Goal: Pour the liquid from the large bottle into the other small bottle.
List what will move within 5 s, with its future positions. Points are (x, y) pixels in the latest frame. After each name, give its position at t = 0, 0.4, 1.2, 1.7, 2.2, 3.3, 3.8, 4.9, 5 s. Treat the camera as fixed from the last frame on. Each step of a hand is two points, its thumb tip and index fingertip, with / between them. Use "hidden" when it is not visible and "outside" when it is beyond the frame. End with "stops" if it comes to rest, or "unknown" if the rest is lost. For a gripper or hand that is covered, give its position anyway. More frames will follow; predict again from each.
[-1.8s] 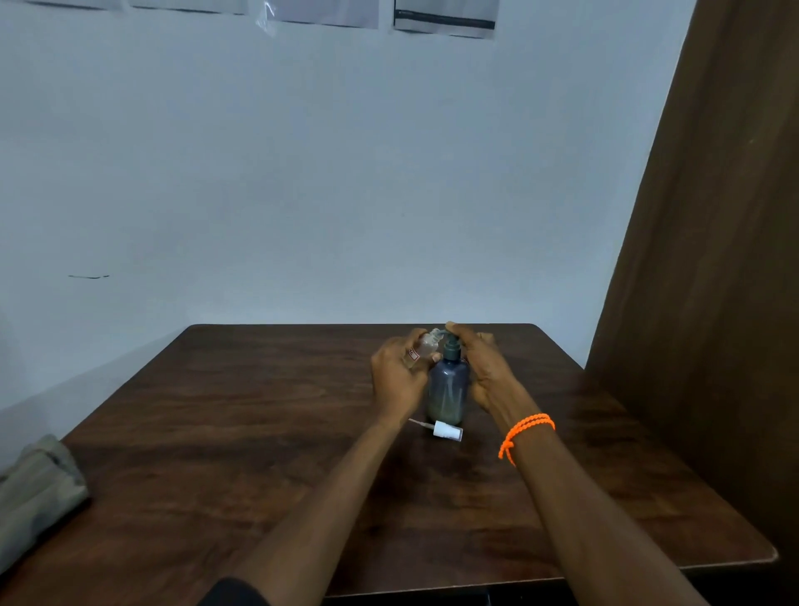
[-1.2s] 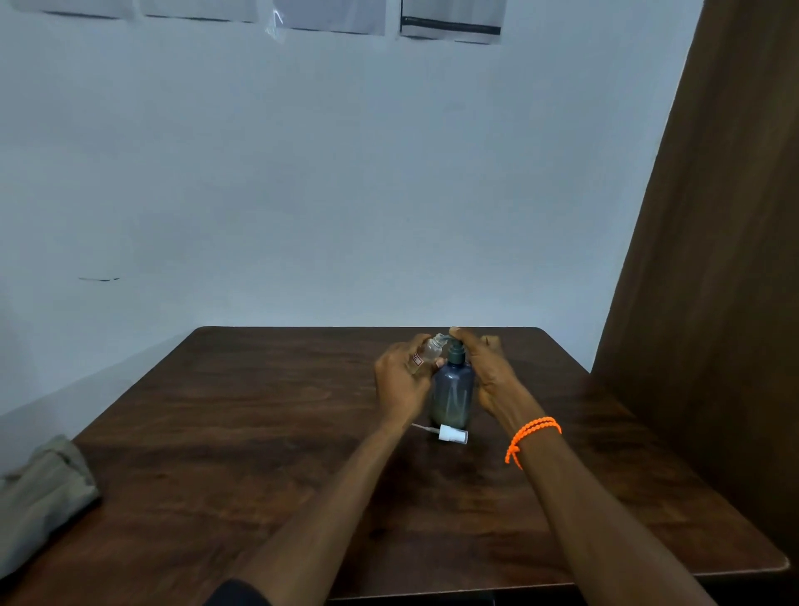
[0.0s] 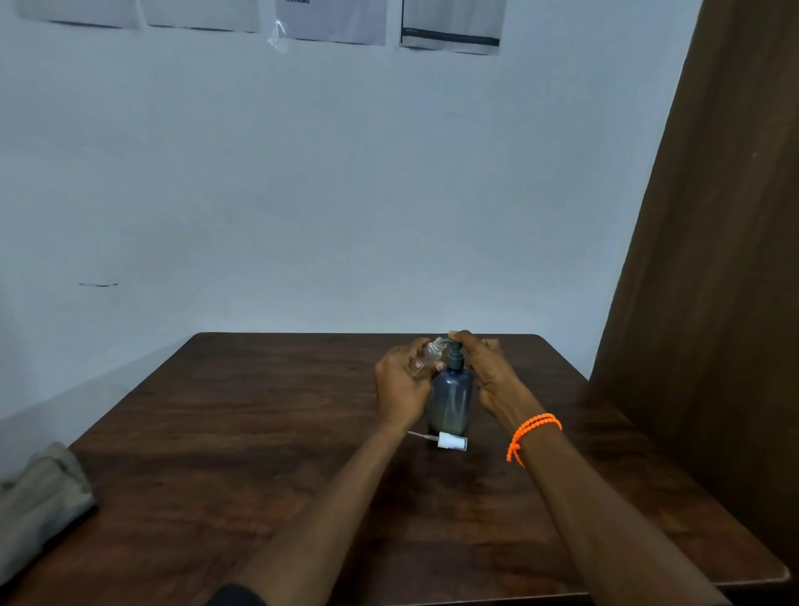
right hand: (442, 331)/(457, 345) (441, 330)/(454, 349) (440, 330)/(456, 342) (447, 334)/(475, 345) (442, 332)/(466, 349) (442, 332)/(455, 350) stops

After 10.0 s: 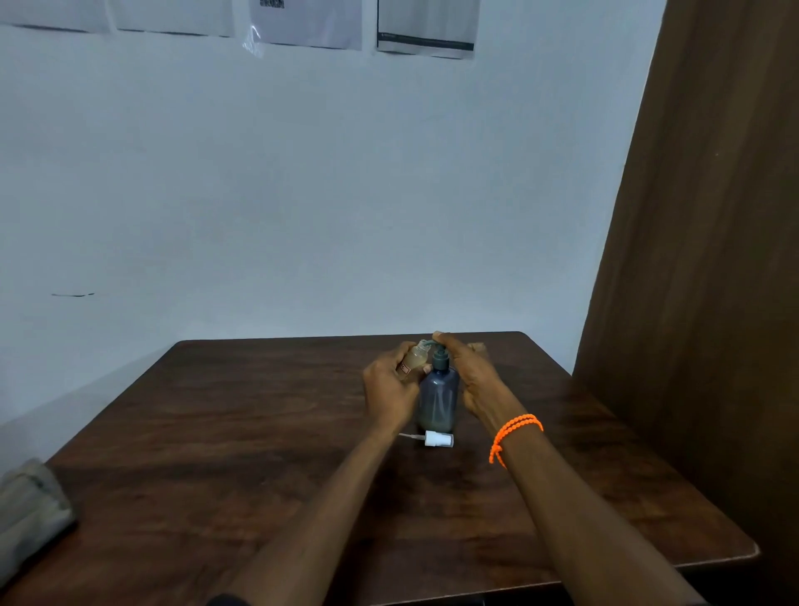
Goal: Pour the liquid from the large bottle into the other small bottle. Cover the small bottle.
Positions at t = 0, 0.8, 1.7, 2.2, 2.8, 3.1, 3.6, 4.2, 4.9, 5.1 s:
small clear bottle: (415, 359) (413, 359) (415, 357) (411, 359) (395, 376) (377, 393) (358, 404) (357, 402) stops
white spray cap with tube: (438, 439) (438, 439) (438, 439) (438, 439) (433, 436) (425, 421) (406, 347) (373, 365) (358, 366) (357, 365)
left hand: (428, 367)/(427, 352) (426, 367)/(423, 351) (429, 368)/(425, 353) (429, 365)/(419, 352) (412, 382)/(403, 370) (393, 398)/(388, 386) (374, 412)/(367, 392) (379, 403)/(367, 381) (371, 402)/(359, 386) (371, 401)/(359, 392)
right hand: (424, 332)/(446, 348) (422, 333)/(435, 347) (433, 340)/(431, 354) (432, 321)/(440, 352) (426, 445)/(442, 434) (423, 435)/(431, 428) (408, 356)/(404, 343) (361, 376)/(375, 369) (357, 384)/(369, 370) (348, 391)/(358, 365)

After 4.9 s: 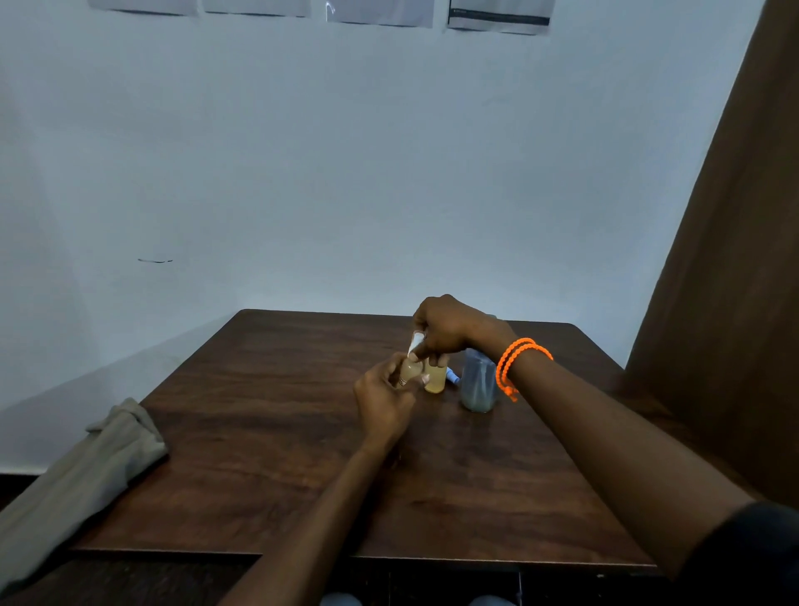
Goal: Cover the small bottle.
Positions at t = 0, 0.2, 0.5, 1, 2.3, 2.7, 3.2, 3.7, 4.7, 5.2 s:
small clear bottle: (409, 372) (409, 372) (410, 371) (409, 367) (403, 371) (400, 381) stops
white spray cap with tube: (416, 341) (415, 340) (417, 337) (416, 335) (408, 348) (404, 354) stops
blue spray cap with tube: (452, 376) (452, 376) (452, 376) (452, 376) (452, 376) (452, 376) (452, 376) (451, 372) (459, 273) (442, 294)
left hand: (426, 376)/(414, 361) (426, 375)/(414, 366) (427, 373)/(414, 366) (426, 370)/(415, 363) (422, 369)/(408, 366) (420, 384)/(399, 367) (434, 362)/(391, 322) (443, 367)/(415, 330) (446, 382)/(424, 349) (451, 387)/(432, 351)
right hand: (414, 358)/(425, 346) (405, 364)/(414, 340) (398, 355)/(425, 349) (407, 355)/(410, 333) (384, 341)/(422, 341) (466, 282)/(477, 291) (478, 354)/(465, 352) (457, 360)/(447, 365) (461, 284)/(450, 276) (450, 300)/(435, 297)

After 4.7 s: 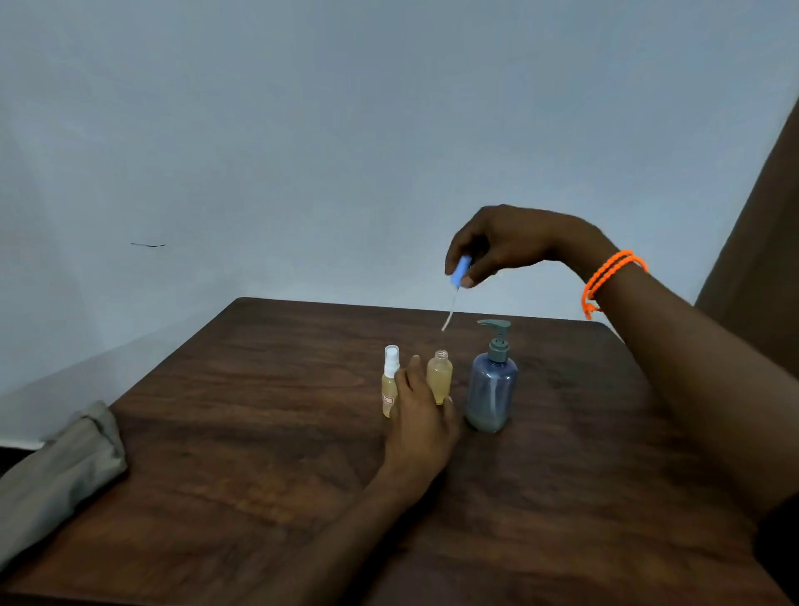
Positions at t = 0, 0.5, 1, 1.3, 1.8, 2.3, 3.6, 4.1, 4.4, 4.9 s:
large blue pump bottle: (492, 387) (492, 387) (492, 387) (492, 387) (492, 387) (492, 387) (492, 387) (498, 347) (496, 319) (492, 315)
small bottle of yellow liquid: (439, 377) (442, 375) (440, 377) (441, 379) (441, 380) (443, 376) (444, 381) (454, 354) (447, 324) (444, 317)
blue spray cap with tube: (461, 271) (442, 294) (432, 330) (433, 347) (434, 353) (438, 352) (443, 356) (456, 333) (450, 306) (447, 299)
left hand: (445, 395)/(422, 355) (451, 401)/(431, 358) (443, 398)/(429, 362) (442, 399)/(431, 367) (443, 400)/(432, 364) (450, 392)/(413, 360) (453, 386)/(437, 388) (462, 365)/(443, 352) (457, 332)/(438, 325) (472, 337)/(420, 319)
right hand: (466, 282)/(453, 272) (454, 299)/(437, 295) (451, 337)/(431, 334) (457, 351)/(442, 346) (450, 365)/(434, 347) (463, 349)/(442, 352) (479, 303)/(501, 270) (481, 376)/(504, 340) (478, 340)/(498, 320) (475, 348)/(508, 328)

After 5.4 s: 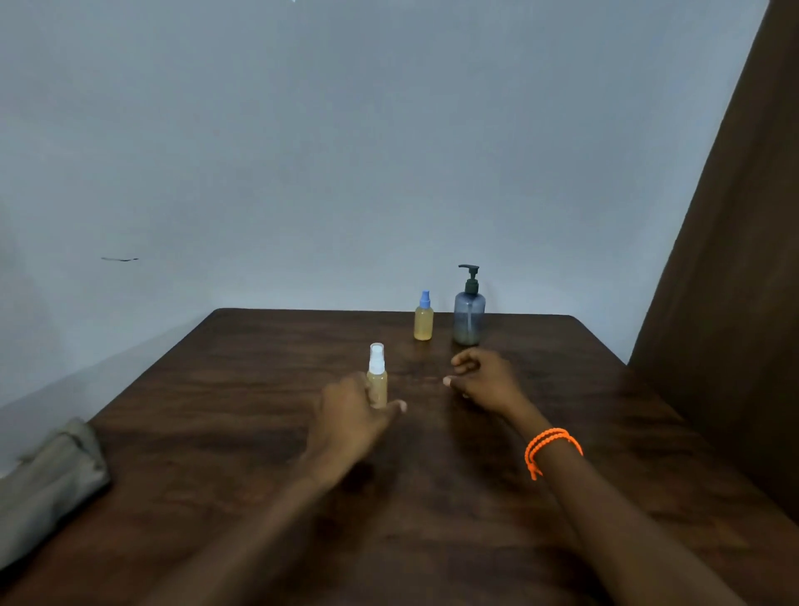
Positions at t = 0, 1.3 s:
small clear bottle: (376, 389) (383, 325)
white spray cap with tube: (376, 357) (383, 303)
left hand: (404, 404)/(375, 407) (386, 338)/(383, 330)
right hand: (443, 385)/(452, 370) (394, 340)/(387, 339)

